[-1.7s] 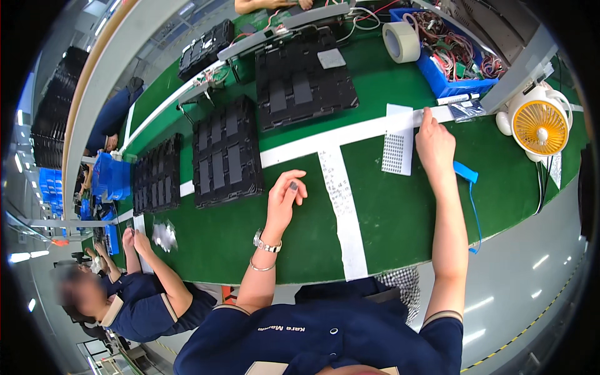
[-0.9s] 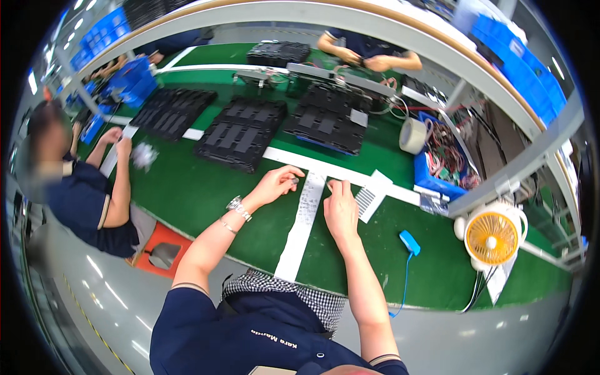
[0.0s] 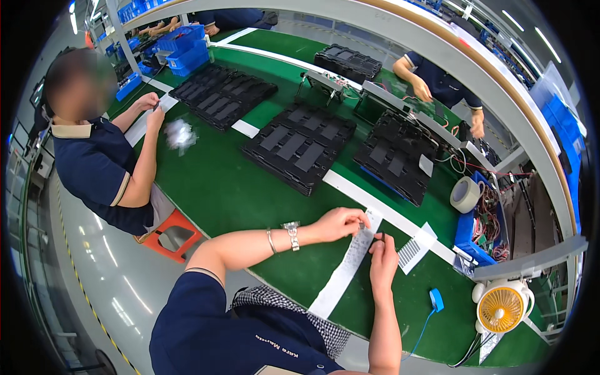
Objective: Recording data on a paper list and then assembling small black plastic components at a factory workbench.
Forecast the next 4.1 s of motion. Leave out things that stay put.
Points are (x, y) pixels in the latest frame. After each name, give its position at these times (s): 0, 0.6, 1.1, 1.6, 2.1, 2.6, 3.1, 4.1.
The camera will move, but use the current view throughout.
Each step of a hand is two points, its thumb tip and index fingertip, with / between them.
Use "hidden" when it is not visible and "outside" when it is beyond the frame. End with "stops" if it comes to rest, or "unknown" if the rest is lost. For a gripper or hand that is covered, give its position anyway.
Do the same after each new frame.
black plastic six-slot tray: (199, 86) (199, 86) (199, 86) (199, 86) (206, 81) (205, 54) (310, 145) (353, 261)
flat black rectangular component: hidden hidden hidden hidden hidden hidden (258, 129) (344, 225)
flat black rectangular component: hidden hidden hidden hidden hidden hidden (284, 110) (366, 237)
flat black rectangular component: hidden hidden hidden hidden hidden hidden (306, 92) (387, 246)
flat black rectangular component: hidden hidden hidden hidden hidden hidden (314, 178) (323, 273)
left hand: (357, 228)/(368, 226) (347, 244)/(362, 241) (259, 142)/(267, 131) (188, 95)/(187, 104) (189, 91)/(189, 100) (188, 71)/(187, 71) (228, 114)/(240, 107) (343, 207)/(342, 193)
right hand: (381, 242)/(378, 237) (375, 251)/(377, 248) (405, 318)/(422, 314) (391, 308)/(394, 308) (393, 310)/(391, 309) (397, 320)/(391, 315) outside (434, 248)/(445, 244)

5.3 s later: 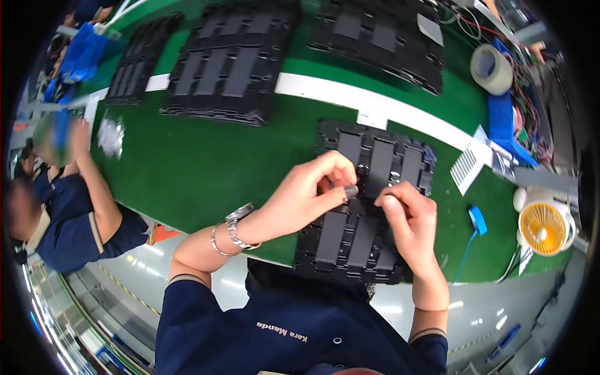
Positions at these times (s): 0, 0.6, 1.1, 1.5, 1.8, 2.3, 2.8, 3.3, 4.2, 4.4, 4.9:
left hand: (350, 194)/(349, 184) (351, 200)/(349, 186) (348, 202)/(351, 186) (347, 201)/(350, 185) (347, 203)/(352, 188) (353, 200)/(355, 192) (351, 202)/(354, 184) (348, 203)/(354, 183) (339, 188)/(351, 164) (342, 186)/(353, 163) (348, 177)/(344, 136)
right hand: (383, 198)/(383, 199) (354, 214)/(360, 213) (353, 211)/(361, 211) (351, 211)/(362, 213) (353, 212)/(365, 217) (356, 213)/(368, 223) (352, 209)/(359, 210) (350, 212)/(360, 213) (380, 168)/(381, 191) (379, 169)/(380, 192) (380, 179)/(379, 194)

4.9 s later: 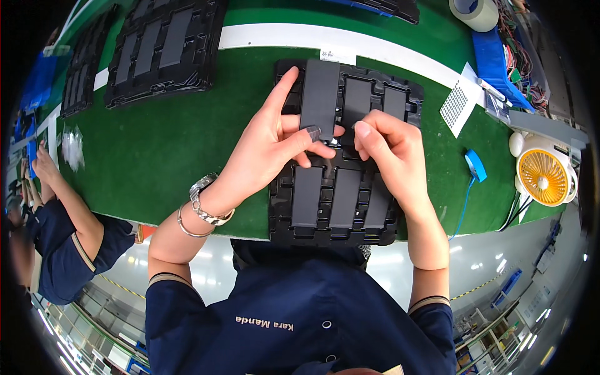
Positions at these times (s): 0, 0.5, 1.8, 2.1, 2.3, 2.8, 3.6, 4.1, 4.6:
flat black rectangular component: (319, 99) (313, 111) (322, 118) (320, 117) (320, 117) (318, 112) (312, 91) (318, 104) (318, 104)
left hand: (315, 129)/(304, 82) (327, 153)/(338, 141) (323, 167)/(331, 145) (319, 168)/(329, 145) (320, 168)/(330, 145) (321, 153)/(330, 136) (300, 134)/(312, 102) (295, 140)/(316, 108) (322, 160)/(330, 137)
right hand: (355, 125)/(357, 144) (352, 149)/(352, 156) (344, 151)/(346, 160) (342, 150)/(345, 159) (342, 150)/(344, 159) (345, 138)/(357, 140) (403, 106)/(400, 114) (384, 114)/(386, 120) (339, 163)/(340, 163)

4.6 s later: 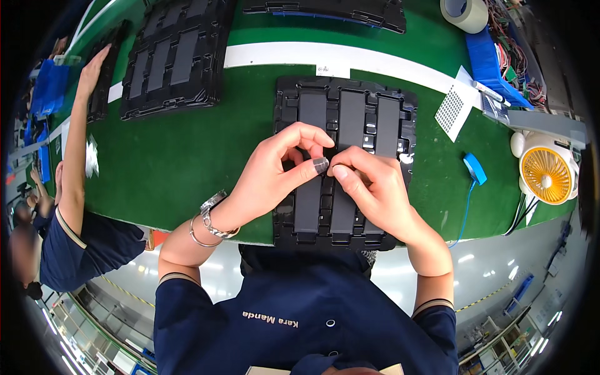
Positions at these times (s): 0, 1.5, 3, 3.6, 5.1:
flat black rectangular component: (352, 119) (352, 119) (358, 110) (332, 118) (338, 124)
left hand: (320, 168)/(326, 146) (330, 175)/(332, 165) (360, 126)/(340, 80) (346, 154)/(353, 146) (341, 164)/(348, 150)
right hand: (335, 170)/(337, 170) (336, 179)/(343, 179) (419, 100)/(405, 114) (367, 145)/(366, 151) (359, 149)/(359, 160)

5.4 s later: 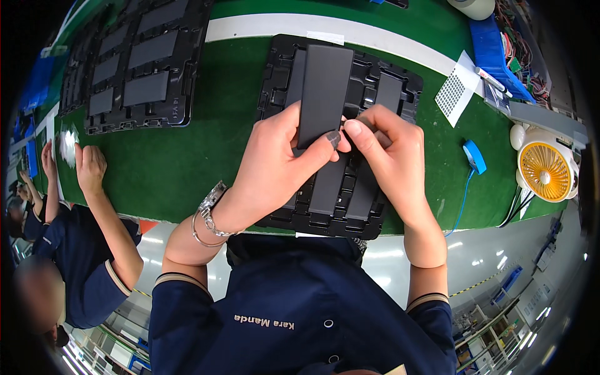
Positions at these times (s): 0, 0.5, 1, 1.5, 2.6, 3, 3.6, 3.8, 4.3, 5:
flat black rectangular component: (324, 97) (344, 92) (332, 85) stops
flat black rectangular component: (388, 95) (388, 95) (388, 95) (388, 95) (388, 95) (385, 108) (352, 88) stops
left hand: (331, 138)/(339, 123) (330, 118)/(335, 86) (322, 122)/(342, 89) (336, 133)/(333, 123) (335, 119)/(338, 97) (365, 134)/(382, 105) (350, 130)/(360, 113) (349, 133)/(356, 117) (346, 137)/(353, 119) (344, 138)/(350, 119)
right hand: (351, 123)/(358, 132) (413, 72)/(410, 78) (394, 76)/(392, 81) (345, 136)/(348, 135) (394, 96)/(390, 111) (406, 73)/(399, 96) (381, 113)/(378, 123) (371, 122)/(369, 132) (366, 128)/(361, 135) (367, 123)/(361, 133)

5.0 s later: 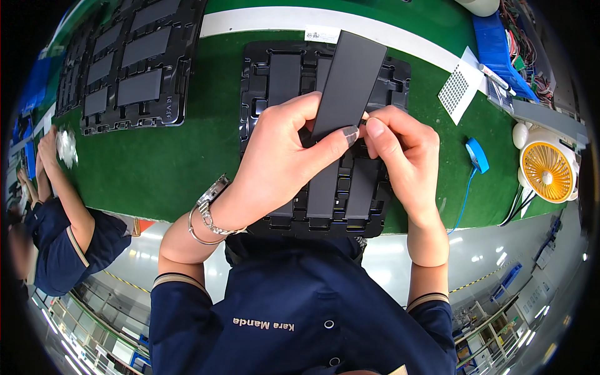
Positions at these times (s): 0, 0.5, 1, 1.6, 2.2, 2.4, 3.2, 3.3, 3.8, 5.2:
flat black rectangular component: (349, 86) (348, 87) (338, 81) (375, 98) (382, 96) stops
flat black rectangular component: (282, 208) (282, 208) (282, 208) (282, 208) (282, 208) (282, 208) (282, 208) (281, 190) (282, 167) (318, 114)
left hand: (345, 136)/(351, 116) (344, 135)/(348, 117) (337, 106)/(351, 102) (355, 129)/(375, 97) (336, 154)/(329, 140) (334, 155)/(330, 141) (283, 195)/(288, 170) (279, 212)/(289, 179) (283, 186)/(281, 141) (332, 154)/(336, 138)
right hand: (369, 121)/(362, 131) (364, 123)/(365, 129) (430, 89)/(415, 98) (432, 80)/(419, 86) (347, 156)/(345, 151) (346, 155)/(345, 152) (355, 138)/(358, 146) (346, 130)/(348, 141) (341, 118)/(343, 128) (347, 144)/(344, 152)

